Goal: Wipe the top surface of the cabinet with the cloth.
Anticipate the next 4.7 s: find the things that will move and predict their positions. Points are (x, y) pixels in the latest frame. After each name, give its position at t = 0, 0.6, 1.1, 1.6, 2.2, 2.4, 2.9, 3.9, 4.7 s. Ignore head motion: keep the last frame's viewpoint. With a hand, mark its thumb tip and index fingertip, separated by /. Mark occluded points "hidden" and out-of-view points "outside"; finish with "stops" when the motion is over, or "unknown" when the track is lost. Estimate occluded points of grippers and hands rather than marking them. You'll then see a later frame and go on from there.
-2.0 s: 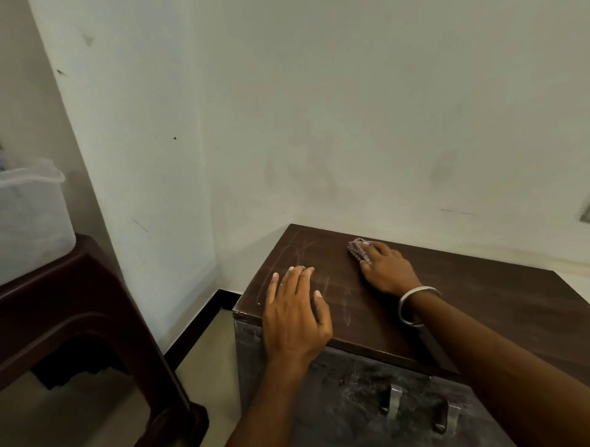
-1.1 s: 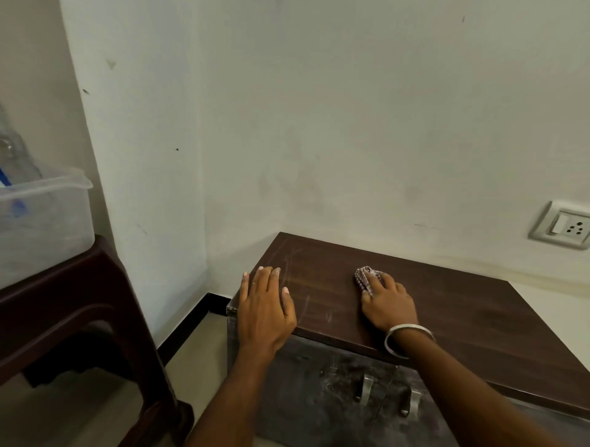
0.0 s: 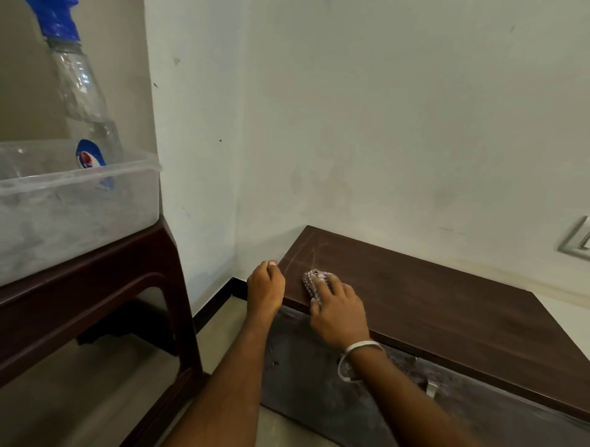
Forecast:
checkered cloth: (316, 284) (325, 290) (271, 280) (284, 264) (286, 265) (297, 244) (298, 246) (314, 237) (533, 324)
left hand: (270, 264)/(276, 261) (273, 267)/(284, 269) (253, 265)/(277, 275) (256, 268)/(278, 268) (265, 270)/(276, 268) (265, 272)/(277, 266) (265, 272)/(278, 266) (269, 272)/(276, 261) (270, 271)/(270, 272)
right hand: (312, 297)/(316, 271) (326, 303)/(327, 277) (273, 291)/(267, 265) (290, 271)/(283, 252) (293, 273)/(283, 253) (302, 251)/(297, 235) (302, 255)/(297, 237) (315, 243)/(316, 229) (529, 332)/(536, 315)

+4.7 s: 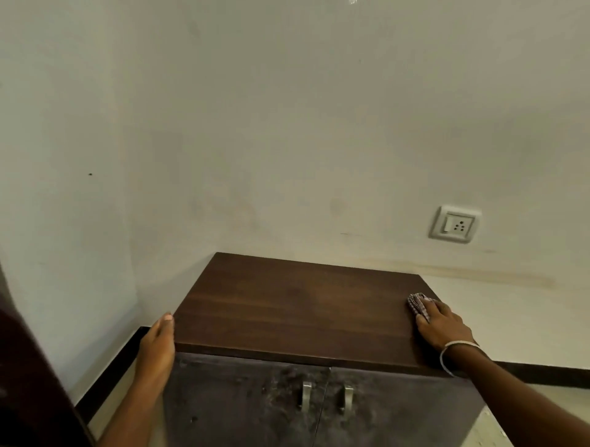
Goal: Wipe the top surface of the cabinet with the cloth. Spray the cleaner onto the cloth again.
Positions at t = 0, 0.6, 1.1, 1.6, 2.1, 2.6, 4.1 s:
checkered cloth: (419, 305) (337, 326) (235, 339) (65, 328) outside outside outside
left hand: (170, 316)/(172, 316) (156, 342)/(154, 353) (165, 371)/(165, 371) (55, 323)/(100, 317) outside unknown
right hand: (417, 313)/(420, 297) (323, 338)/(334, 313) (242, 364)/(230, 323) (58, 330)/(60, 293) outside outside unknown

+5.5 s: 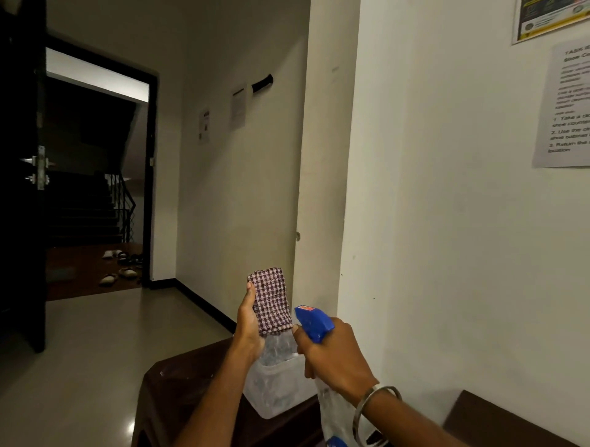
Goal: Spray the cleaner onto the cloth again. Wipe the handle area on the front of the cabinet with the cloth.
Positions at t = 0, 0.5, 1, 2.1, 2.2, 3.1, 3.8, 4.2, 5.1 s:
checkered cloth: (270, 300) (269, 301) (270, 302) (273, 304) (273, 304) (275, 304) (277, 297) (324, 307) outside
clear spray bottle with blue trigger: (334, 406) (330, 420) (343, 418) (342, 260) (334, 255) (325, 312) (315, 320) stops
left hand: (254, 287)/(270, 288) (252, 287)/(266, 289) (252, 286)/(266, 287) (256, 285)/(270, 286) (257, 285)/(270, 286) (257, 284)/(270, 283) (287, 295)/(280, 285) (334, 302)/(328, 289) outside
right hand: (295, 323)/(300, 325) (287, 341)/(292, 340) (308, 336)/(312, 343) (326, 189)/(329, 195) (320, 188)/(324, 194) (303, 286)/(313, 278) (332, 302)/(342, 286) (342, 290)/(346, 280) (576, 446)/outside

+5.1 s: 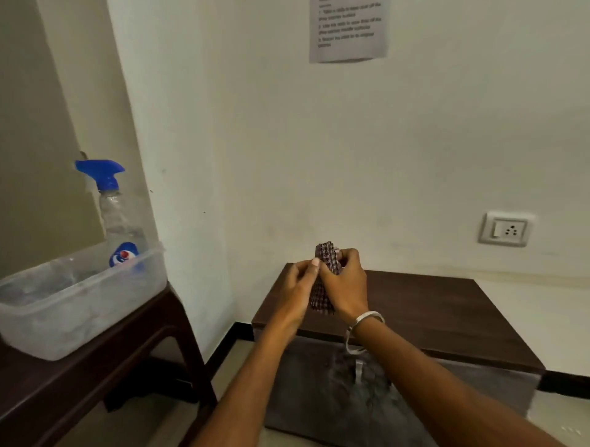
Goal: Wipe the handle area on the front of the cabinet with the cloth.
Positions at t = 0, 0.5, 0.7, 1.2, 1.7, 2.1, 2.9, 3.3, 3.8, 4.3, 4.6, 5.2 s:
checkered cloth: (324, 277) (353, 377) (358, 393) (358, 395) (355, 390) (357, 396) (354, 412) (356, 401) (356, 407) (354, 409) (356, 413) (352, 415)
left hand: (318, 259)/(320, 263) (357, 356)/(359, 356) (357, 369)/(361, 369) (355, 366)/(353, 368) (355, 357)/(359, 368) (350, 364)/(359, 373) (347, 377)/(352, 385) (347, 366)/(353, 373) (348, 373)/(348, 375) (348, 375)/(347, 376) (349, 380)/(345, 382) (348, 382)/(345, 387)
right hand: (319, 258)/(332, 256) (372, 365)/(365, 360) (373, 370)/(372, 369) (367, 366)/(369, 365) (367, 359)/(368, 366) (365, 364)/(364, 365) (363, 382)/(361, 381) (364, 369)/(366, 368) (369, 378)/(366, 376) (367, 384)/(366, 380) (367, 388)/(367, 388) (359, 391)/(367, 390)

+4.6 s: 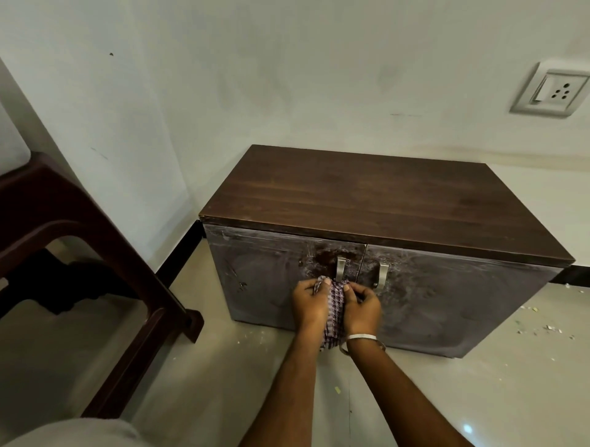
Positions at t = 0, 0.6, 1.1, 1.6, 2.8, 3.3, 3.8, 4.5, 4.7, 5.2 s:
checkered cloth: (333, 312) (329, 313) (327, 301) (331, 291) (371, 294) (375, 302) (376, 298) (368, 316) (368, 316) (364, 319)
left hand: (327, 279)/(323, 281) (326, 281)/(322, 287) (326, 269)/(326, 278) (331, 256)/(323, 262) (370, 270)/(373, 275) (375, 274)/(369, 272) (372, 272)/(375, 274) (366, 289)/(364, 286) (367, 290)/(366, 290) (366, 294)/(367, 296)
right hand: (347, 287)/(347, 286) (338, 289)/(347, 287) (339, 271)/(347, 266) (347, 260)/(353, 258) (384, 262)/(389, 259) (397, 274)/(398, 273) (395, 268)/(395, 267) (386, 291)/(389, 289) (384, 290)/(386, 292) (374, 294)/(386, 294)

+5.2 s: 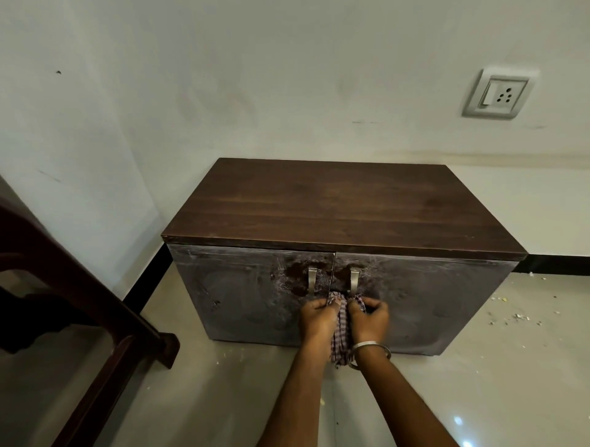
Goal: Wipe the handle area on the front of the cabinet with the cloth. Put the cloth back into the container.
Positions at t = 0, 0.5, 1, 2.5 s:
checkered cloth: (341, 327) (343, 325) (294, 242) outside
left hand: (341, 302)/(342, 304) (340, 301)/(338, 298) (295, 213)/(287, 210) outside
right hand: (350, 301)/(361, 300) (354, 298)/(363, 295) (303, 232)/(310, 216) outside

